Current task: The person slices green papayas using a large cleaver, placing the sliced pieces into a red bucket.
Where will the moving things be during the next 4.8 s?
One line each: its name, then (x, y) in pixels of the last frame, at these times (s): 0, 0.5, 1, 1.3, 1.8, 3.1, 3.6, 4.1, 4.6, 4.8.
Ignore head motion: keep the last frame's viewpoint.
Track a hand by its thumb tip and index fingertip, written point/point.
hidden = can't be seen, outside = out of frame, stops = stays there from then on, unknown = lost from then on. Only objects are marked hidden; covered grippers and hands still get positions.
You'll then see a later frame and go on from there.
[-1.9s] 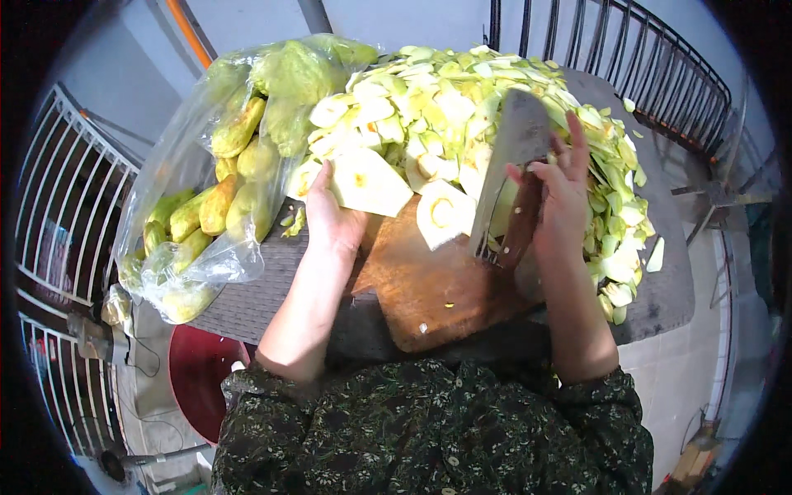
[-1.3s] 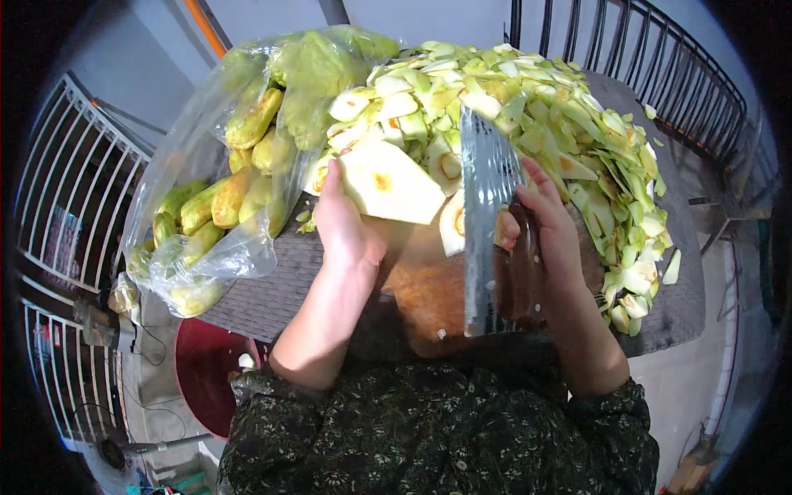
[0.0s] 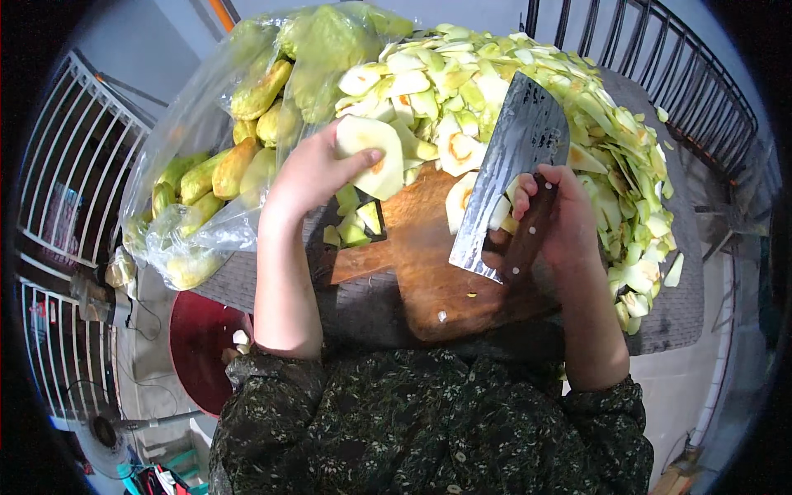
large cleaver with wooden handle: (517, 161) (515, 155) (512, 171) (486, 192) (486, 196) (513, 172) (515, 187) (495, 207) (488, 219) (482, 222)
peeled papaya piece: (371, 156) (409, 131) (425, 185) (417, 228) (424, 232) (438, 176) (451, 197) (446, 211) (451, 215) (452, 229)
left hand: (380, 157)/(369, 137) (393, 139)/(388, 111) (433, 198)/(434, 156) (458, 213)/(452, 201) (470, 209)/(450, 188) (412, 134)/(453, 152) (462, 186)/(461, 181) (467, 196)/(457, 197) (471, 198)/(462, 197) (475, 218)/(461, 215)
right hand: (546, 163)/(537, 178) (542, 159)/(536, 158) (537, 164)/(528, 165) (514, 181)/(506, 182) (509, 180)/(502, 188) (540, 156)/(536, 162) (536, 168)/(531, 180) (518, 181)/(513, 199) (508, 179)/(500, 190) (501, 186)/(494, 203)

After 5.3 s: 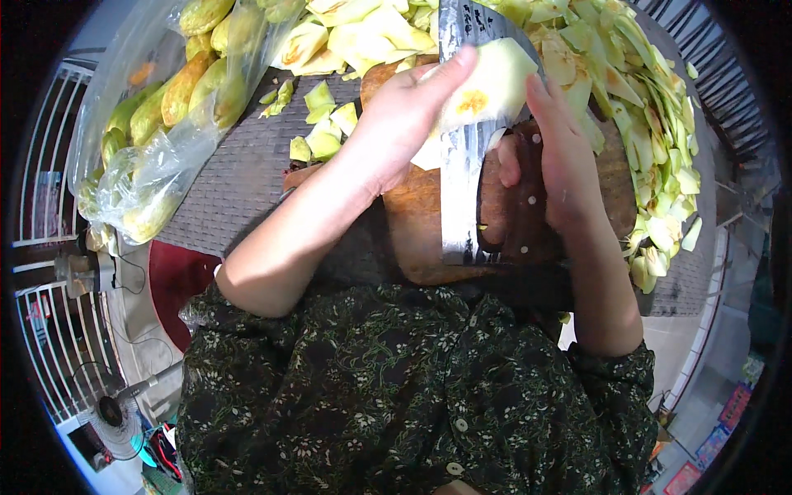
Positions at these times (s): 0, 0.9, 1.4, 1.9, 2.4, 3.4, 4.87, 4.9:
large cleaver with wooden handle: (476, 134) (496, 134) (549, 75) (514, 87) (538, 89) (531, 33) (753, 135) (753, 139)
peeled papaya piece: (480, 93) (515, 86) (567, 41) (535, 46) (534, 56) hidden (617, 91) (619, 94)
peeled papaya piece: hidden (403, 58) (269, 282) hidden hidden hidden hidden hidden
left hand: (470, 54)/(485, 81) (338, 21)/(409, 15) (261, 314)/(306, 256) (223, 161)/(211, 129) (542, 71)/(500, 25) (495, 12)/outside (606, 123)/(605, 66) (609, 125)/(610, 69)
right hand: (534, 76)/(508, 77) (553, 82)/(530, 69) (586, 51)/(575, 62) (589, 47)/(550, 51) (595, 44)/(564, 36) (576, 79)/(555, 76) (752, 144)/(725, 136) (752, 142)/(725, 134)

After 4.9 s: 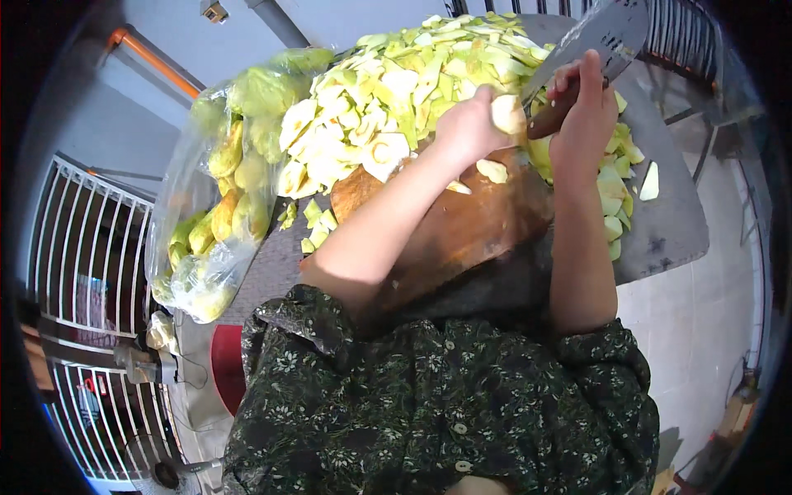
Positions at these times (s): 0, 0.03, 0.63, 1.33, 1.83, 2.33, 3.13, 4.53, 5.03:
large cleaver with wooden handle: (592, 47) (594, 50) (531, 37) (353, 231) (379, 182) (451, 97) (444, 77) (381, 129) (350, 232)
peeled papaya piece: (507, 114) (511, 115) (432, 138) (348, 157) (357, 147) (358, 169) (359, 173) (367, 178) (345, 171)
left hand: (510, 144)/(491, 100) (513, 145)/(497, 100) (432, 144)/(431, 120) (324, 156)/(356, 140) (338, 166)/(361, 154) (364, 170)/(371, 152) (374, 189)/(372, 153) (330, 157)/(369, 138) (320, 159)/(343, 153)
right hand: (593, 56)/(573, 78) (591, 55)/(571, 76) (567, 81)/(513, 99) (376, 272)/(409, 238) (395, 225)/(433, 190) (462, 128)/(475, 133) (462, 114)/(493, 126) (411, 183)/(440, 180) (394, 274)/(401, 237)

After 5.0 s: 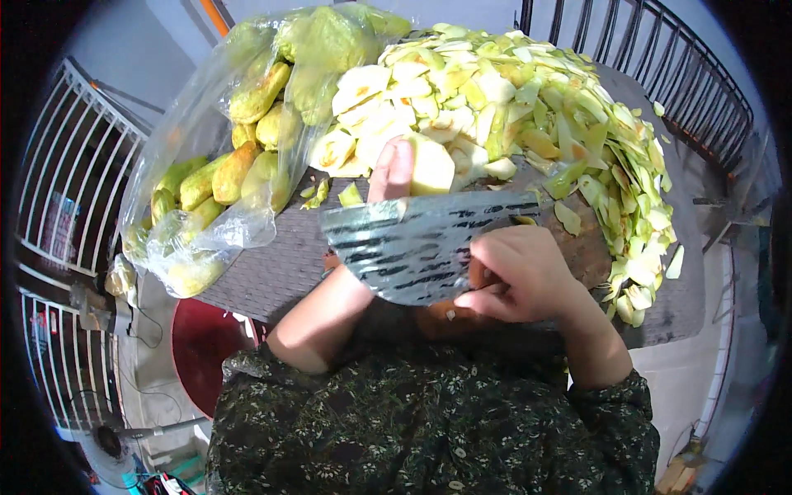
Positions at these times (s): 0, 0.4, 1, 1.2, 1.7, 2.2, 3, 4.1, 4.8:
large cleaver with wooden handle: (421, 244) (424, 230) (437, 211) (486, 147) (587, 115) (519, 170) (513, 169) (494, 193) (494, 199)
peeled papaya piece: (424, 167) (375, 166) (397, 153) (413, 198) (380, 183) (399, 208) (443, 217) (456, 226) (466, 218)
left hand: (404, 143)/(423, 144) (344, 145)/(376, 147) (361, 155)/(385, 148) (373, 155)/(407, 152) (337, 140)/(406, 128) (363, 155)/(421, 162) (465, 206)/(465, 182) (471, 190)/(479, 193) (476, 188)/(489, 201)
right hand: (462, 306)/(483, 268) (434, 297)/(461, 269) (456, 272)/(489, 252) (497, 206)/(524, 211) (595, 154)/(594, 155) (553, 167)/(541, 176) (552, 179)/(540, 186) (522, 189)/(514, 206) (528, 190)/(515, 211)

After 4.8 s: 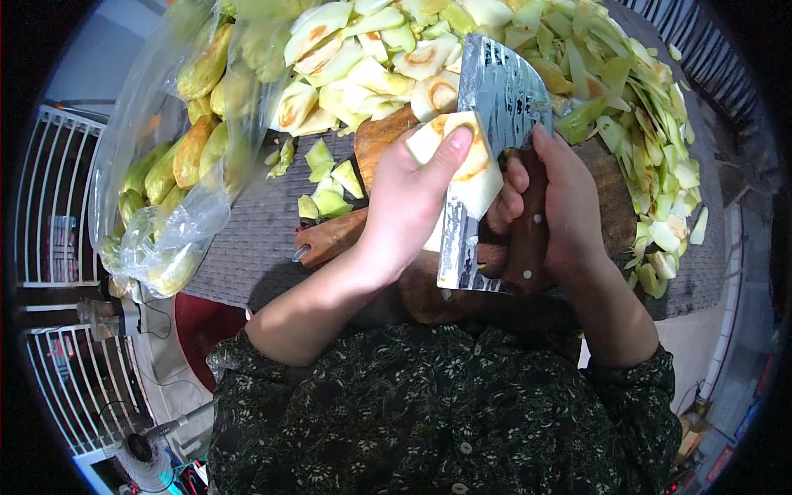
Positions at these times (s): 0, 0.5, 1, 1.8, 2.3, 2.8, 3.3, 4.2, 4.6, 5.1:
large cleaver with wooden handle: (493, 142) (481, 134) (479, 138) (475, 144) (551, 107) (537, 89) hidden (697, 170) (711, 218) (699, 221)
peeled papaya piece: (458, 171) (436, 199) (456, 183) (439, 190) (383, 189) (198, 332) hidden hidden hidden hidden
whole yellow-green papaya: (162, 173) (162, 173) (162, 173) (162, 173) (162, 173) (162, 173) (162, 173) (174, 162) (167, 159) (176, 150)
left hand: (467, 132)/(487, 145) (446, 118)/(475, 135) (446, 122)/(477, 135) (414, 98)/(496, 121) (395, 160)/(416, 119) (161, 315)/(139, 307) (116, 255)/(106, 244) (196, 165)/(196, 135) (166, 140)/(165, 129) (203, 126)/(188, 122)
right hand: (537, 130)/(522, 157) (520, 136)/(500, 123) (516, 143)/(503, 124) (521, 128)/(497, 116) (597, 94)/(572, 81) (580, 82)/(563, 77) unknown

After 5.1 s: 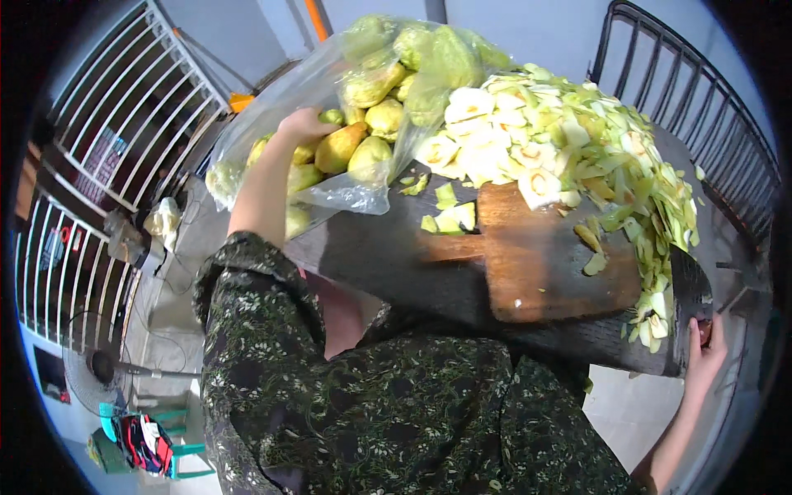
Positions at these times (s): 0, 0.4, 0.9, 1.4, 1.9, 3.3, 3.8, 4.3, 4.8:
large cleaver with wooden handle: (691, 297) (703, 299) (661, 266) (602, 298) (558, 250) (503, 217) (618, 145) (513, 213) (605, 149)
whole yellow-green papaya: (307, 136) (286, 128) (488, 118) (540, 245) (431, 132) (528, 159) (526, 167) (540, 166) (524, 175)
left hand: (339, 130)/(321, 120) (271, 96)/(261, 102) (444, 68)/(452, 73) (510, 269)/(552, 215) (425, 147)/(432, 133) (517, 185)/(514, 172) (514, 177)/(533, 170) (505, 172)/(523, 178) (497, 164)/(526, 167)
right hand: (697, 322)/(704, 317) (706, 326)/(710, 327) (673, 303)/(685, 289) (627, 320)/(623, 305) (586, 264)/(578, 251) (511, 284)/(556, 255) (607, 169)/(619, 196) (518, 274)/(564, 257) (599, 175)/(610, 202)

